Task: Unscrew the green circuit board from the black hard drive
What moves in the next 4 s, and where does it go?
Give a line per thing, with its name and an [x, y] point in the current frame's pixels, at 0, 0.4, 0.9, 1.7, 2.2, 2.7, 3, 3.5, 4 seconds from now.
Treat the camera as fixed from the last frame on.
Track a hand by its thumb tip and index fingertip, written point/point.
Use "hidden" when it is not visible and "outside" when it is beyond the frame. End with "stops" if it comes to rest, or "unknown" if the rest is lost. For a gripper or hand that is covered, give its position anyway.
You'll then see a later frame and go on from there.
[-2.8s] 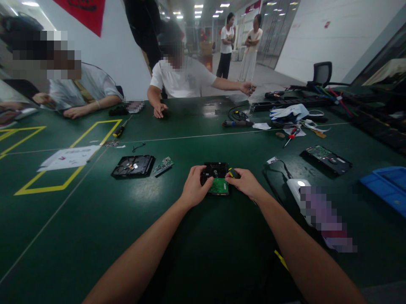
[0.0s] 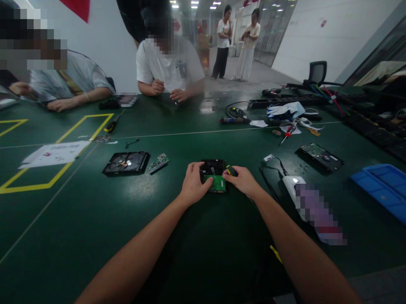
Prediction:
yellow and black screwdriver: [233, 172] [233, 172] [233, 172] [236, 171] [237, 167] [239, 162] [242, 161] [238, 164] [237, 163]
left hand: [210, 178]/[205, 162] [210, 177]/[205, 163] [210, 178]/[205, 163] [210, 177]/[205, 162] [213, 179]/[207, 164] [219, 198]/[218, 169] [216, 197]/[219, 172] [217, 193]/[221, 181] [217, 193]/[220, 181]

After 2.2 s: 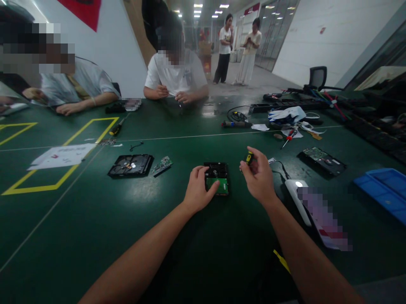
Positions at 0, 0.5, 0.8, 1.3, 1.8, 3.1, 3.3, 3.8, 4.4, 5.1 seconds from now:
left hand: [216, 181]/[210, 166] [222, 200]/[221, 171] [219, 199]/[222, 174] [220, 196]/[224, 183] stops

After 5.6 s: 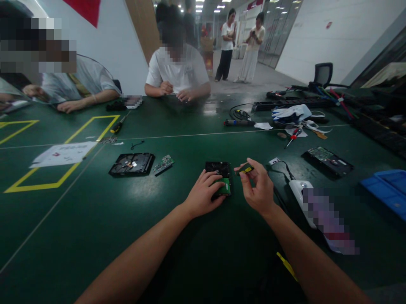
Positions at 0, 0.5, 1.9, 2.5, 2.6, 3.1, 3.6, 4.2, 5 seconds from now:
black hard drive with green circuit board: [218, 178] [218, 177] [213, 171] [212, 168] stops
yellow and black screwdriver: [243, 169] [237, 167] [230, 155] [232, 150] [232, 150] [231, 150] [230, 151] stops
left hand: [223, 197]/[226, 185] [223, 197]/[225, 185] [223, 187]/[223, 177] [222, 182]/[222, 173] [221, 182]/[222, 173] [222, 182]/[223, 170] [224, 182]/[224, 164] stops
right hand: [243, 175]/[248, 159] [237, 173]/[237, 156] [233, 149]/[226, 144] [237, 148]/[230, 144] [237, 148]/[231, 144] [236, 148]/[230, 146] [232, 148]/[227, 146] [229, 148]/[224, 143] [228, 153]/[223, 142]

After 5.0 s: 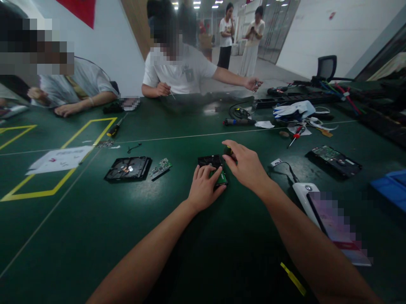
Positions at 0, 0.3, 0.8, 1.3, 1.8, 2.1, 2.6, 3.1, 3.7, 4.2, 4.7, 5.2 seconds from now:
right hand: [227, 156]/[221, 144] [228, 153]/[221, 146] [229, 153]/[226, 146] [231, 151]/[224, 143] [231, 150]/[223, 141] [230, 149]/[224, 144] [228, 150]/[229, 149] [229, 149]/[227, 147] [231, 152]/[220, 143] [230, 151]/[223, 146] stops

